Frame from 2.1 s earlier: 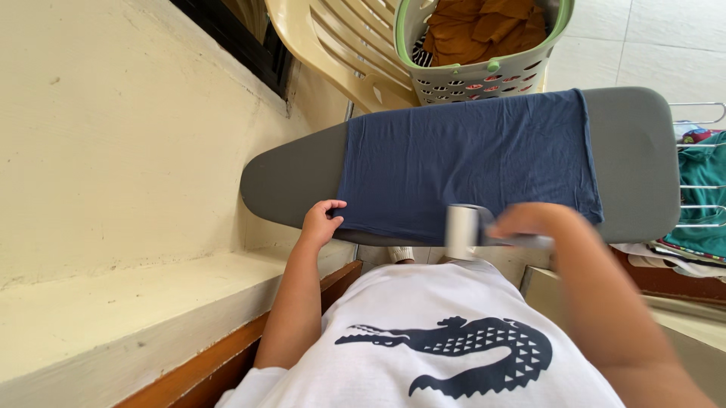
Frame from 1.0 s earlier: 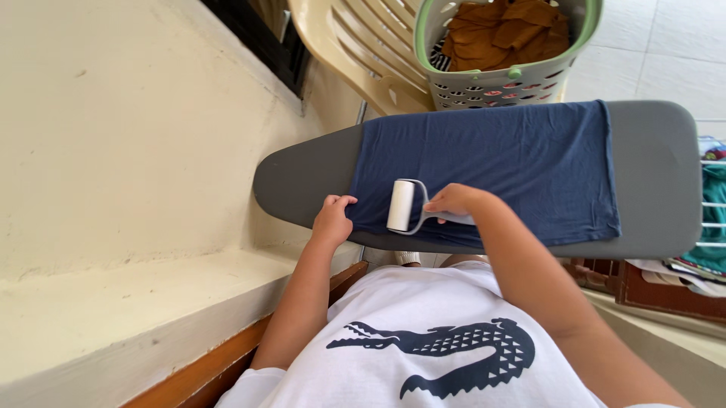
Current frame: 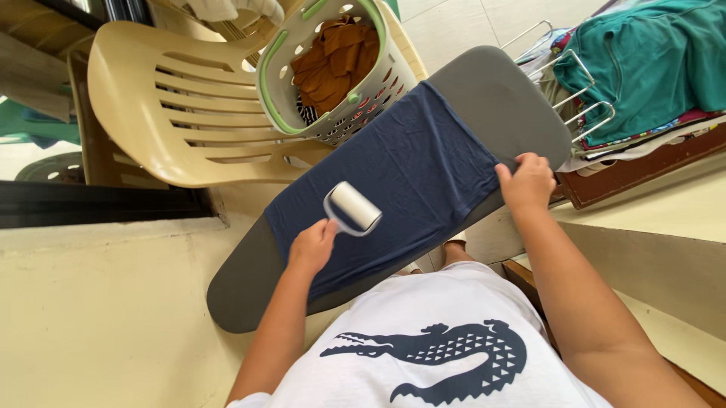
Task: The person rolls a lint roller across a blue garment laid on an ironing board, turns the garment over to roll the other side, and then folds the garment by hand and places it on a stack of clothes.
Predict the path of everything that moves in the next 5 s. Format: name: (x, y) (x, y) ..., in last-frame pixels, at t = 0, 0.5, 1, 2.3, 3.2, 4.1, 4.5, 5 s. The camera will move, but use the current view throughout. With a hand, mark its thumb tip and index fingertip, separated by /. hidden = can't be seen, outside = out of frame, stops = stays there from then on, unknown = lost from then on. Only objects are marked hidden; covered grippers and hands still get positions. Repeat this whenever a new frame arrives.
white lint roller with grey handle: (349, 212) (474, 144) (451, 172) (447, 134) (410, 169) (387, 169) (407, 166) (477, 160)
navy blue tank top: (388, 187) (388, 197) (398, 205) (406, 198) (403, 208) (406, 205) (409, 204) (399, 199)
left hand: (333, 222)/(330, 236) (453, 148)/(437, 159) (439, 163)/(417, 175) (431, 131)/(422, 150) (394, 170)/(394, 191) (378, 164)/(358, 176) (397, 161)/(379, 172) (461, 159)/(444, 178)
right hand: (503, 164)/(518, 163) (513, 172)/(522, 177) (518, 175)/(528, 179) (525, 171)/(535, 175) (530, 183)/(542, 182) (527, 181)/(539, 179) (529, 180)/(540, 180) (534, 181)/(547, 182)

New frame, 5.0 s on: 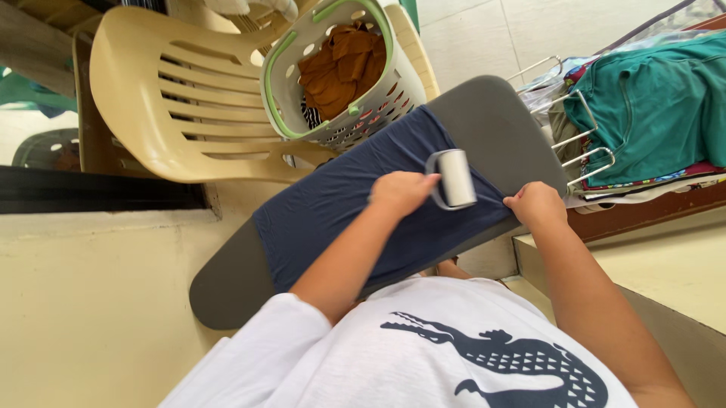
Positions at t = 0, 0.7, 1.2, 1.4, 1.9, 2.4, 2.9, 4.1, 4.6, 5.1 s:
white lint roller with grey handle: (450, 179) (382, 189) (409, 152) (377, 186) (406, 124) (324, 240) (317, 279) (509, 161) stops
navy blue tank top: (374, 204) (381, 219) (367, 218) (369, 218) (375, 218) (368, 207) (380, 206) (377, 218) (375, 236) (392, 264)
left hand: (434, 177)/(418, 192) (369, 196)/(362, 209) (390, 154)/(389, 178) (358, 191)/(360, 209) (384, 122)/(383, 148) (309, 244)/(314, 263) (304, 286)/(314, 304) (301, 274)/(291, 278) (273, 328)/(280, 325) (307, 373)/(311, 372)
right hand: (506, 205)/(519, 207) (507, 209)/(524, 201) (453, 154)/(460, 153) (456, 153)/(463, 154) (459, 155)/(464, 155) (459, 150)/(464, 151) (466, 149)/(468, 148) (473, 199)/(493, 181) (512, 223)/(517, 225) (553, 283)/(556, 283)

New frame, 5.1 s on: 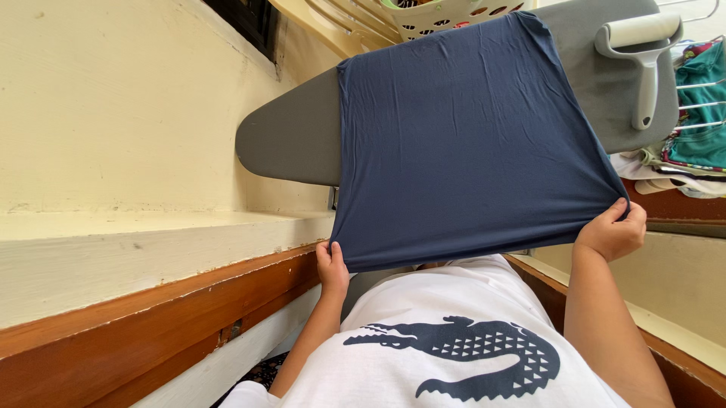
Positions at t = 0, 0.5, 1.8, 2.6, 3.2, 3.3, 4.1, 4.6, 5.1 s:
white lint roller with grey handle: (643, 53) (643, 53) (643, 53) (390, 144) (347, 177) (364, 168) (407, 133) (422, 106) (438, 82)
navy blue tank top: (459, 153) (447, 116) (435, 117) (448, 108) (434, 102) (434, 102) (427, 95) (428, 98) (430, 106)
left hand: (334, 243)/(337, 246) (342, 207)/(329, 200) (328, 92)/(323, 85) (331, 181)/(329, 178) (328, 180)/(327, 178) (328, 179)/(327, 178) (327, 179)/(327, 176) stops
right hand: (623, 203)/(625, 205) (564, 165)/(575, 164) (538, 30)/(549, 24) (403, 144)/(415, 153) (362, 171)/(372, 171) (376, 164)/(389, 164) (419, 127)/(427, 129) (434, 97)/(443, 100) (444, 76)/(455, 80)

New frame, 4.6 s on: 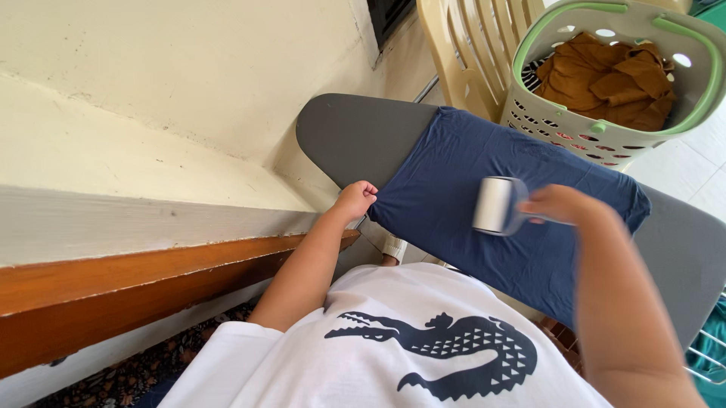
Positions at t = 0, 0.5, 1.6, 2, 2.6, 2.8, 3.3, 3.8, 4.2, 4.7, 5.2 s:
white lint roller with grey handle: (504, 207) (532, 199) (525, 187) (527, 181) (527, 178) (448, 136) (509, 157) (544, 199) (605, 267) (547, 237) (496, 233)
navy blue tank top: (510, 202) (507, 209) (505, 217) (495, 215) (491, 209) (507, 218) (505, 217) (497, 220) (508, 225) (496, 220) (494, 212)
left hand: (375, 199)/(375, 195) (377, 198)/(377, 193) (396, 188)/(389, 182) (398, 183)/(398, 181) stops
right hand: (518, 208)/(522, 212) (541, 199)/(545, 205) (537, 190)/(549, 199) (540, 182)/(557, 195) (533, 178)/(541, 187) (462, 144)/(468, 153) (522, 168)/(524, 175) (561, 208)/(562, 220) (617, 264)/(628, 278) (556, 238)/(561, 248) (511, 236)/(514, 243)

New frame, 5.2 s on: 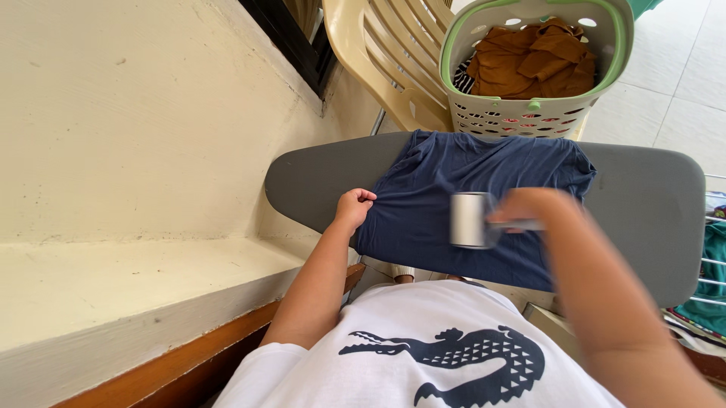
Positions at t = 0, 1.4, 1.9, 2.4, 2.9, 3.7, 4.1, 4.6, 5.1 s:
white lint roller with grey handle: (480, 221) (471, 236) (574, 281) (548, 301) (549, 316) (603, 189) (612, 249) (559, 198) (575, 180)
navy blue tank top: (471, 202) (485, 199) (495, 208) (480, 235) (477, 237) (483, 223) (473, 212) (472, 218) (477, 223)
left hand: (371, 204)/(374, 200) (369, 197)/(372, 196) (438, 184)/(443, 178) (572, 178)/(574, 180) (571, 176)/(573, 180) (541, 166)/(564, 153) (409, 169)/(400, 137) (391, 137)/(387, 141) (377, 149)/(376, 133)
right hand: (494, 219)/(500, 225) (484, 238)/(495, 244) (571, 287)/(576, 297) (535, 305)/(531, 318) (525, 327)/(512, 343) (571, 207)/(558, 228) (589, 265)/(580, 277) (556, 209)/(559, 214) (570, 187)/(580, 196)

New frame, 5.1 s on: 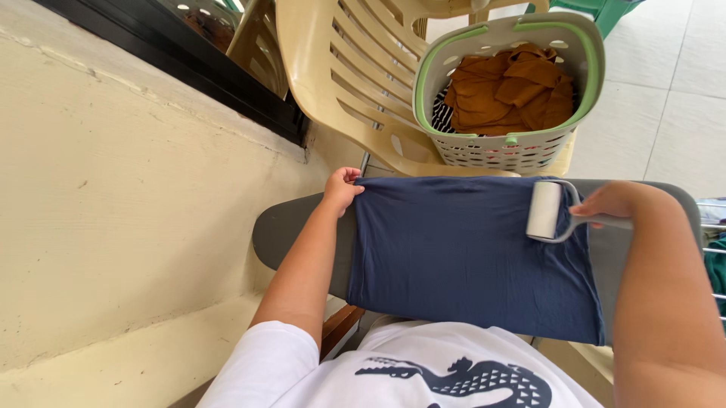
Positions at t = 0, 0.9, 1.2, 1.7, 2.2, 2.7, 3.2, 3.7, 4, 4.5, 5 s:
white lint roller with grey handle: (556, 212) (408, 211) (534, 242) (530, 279) (654, 265) (654, 265) (654, 265) (546, 284) (505, 219) (409, 278) (523, 208)
navy blue tank top: (471, 252) (458, 258) (453, 265) (461, 268) (462, 273) (469, 300) (464, 342) (446, 313) stops
left hand: (363, 189)/(360, 173) (359, 246)/(360, 232) (347, 253)/(357, 235) (347, 253)/(356, 235) (370, 245)/(347, 233) (346, 270)/(354, 269) (364, 304)/(351, 291) (412, 272)/(378, 239) (413, 272)/(379, 238) (385, 295)/(340, 268) (355, 293)/(333, 284)
right hand: (558, 210)/(572, 216) (426, 218)/(430, 221) (551, 233)/(568, 236) (553, 275)/(561, 276) (614, 265)/(630, 260) (582, 301)/(580, 302) (601, 315)/(623, 314) (546, 302)/(569, 288) (506, 227)/(514, 219) (421, 288)/(424, 264) (518, 234)/(545, 218)

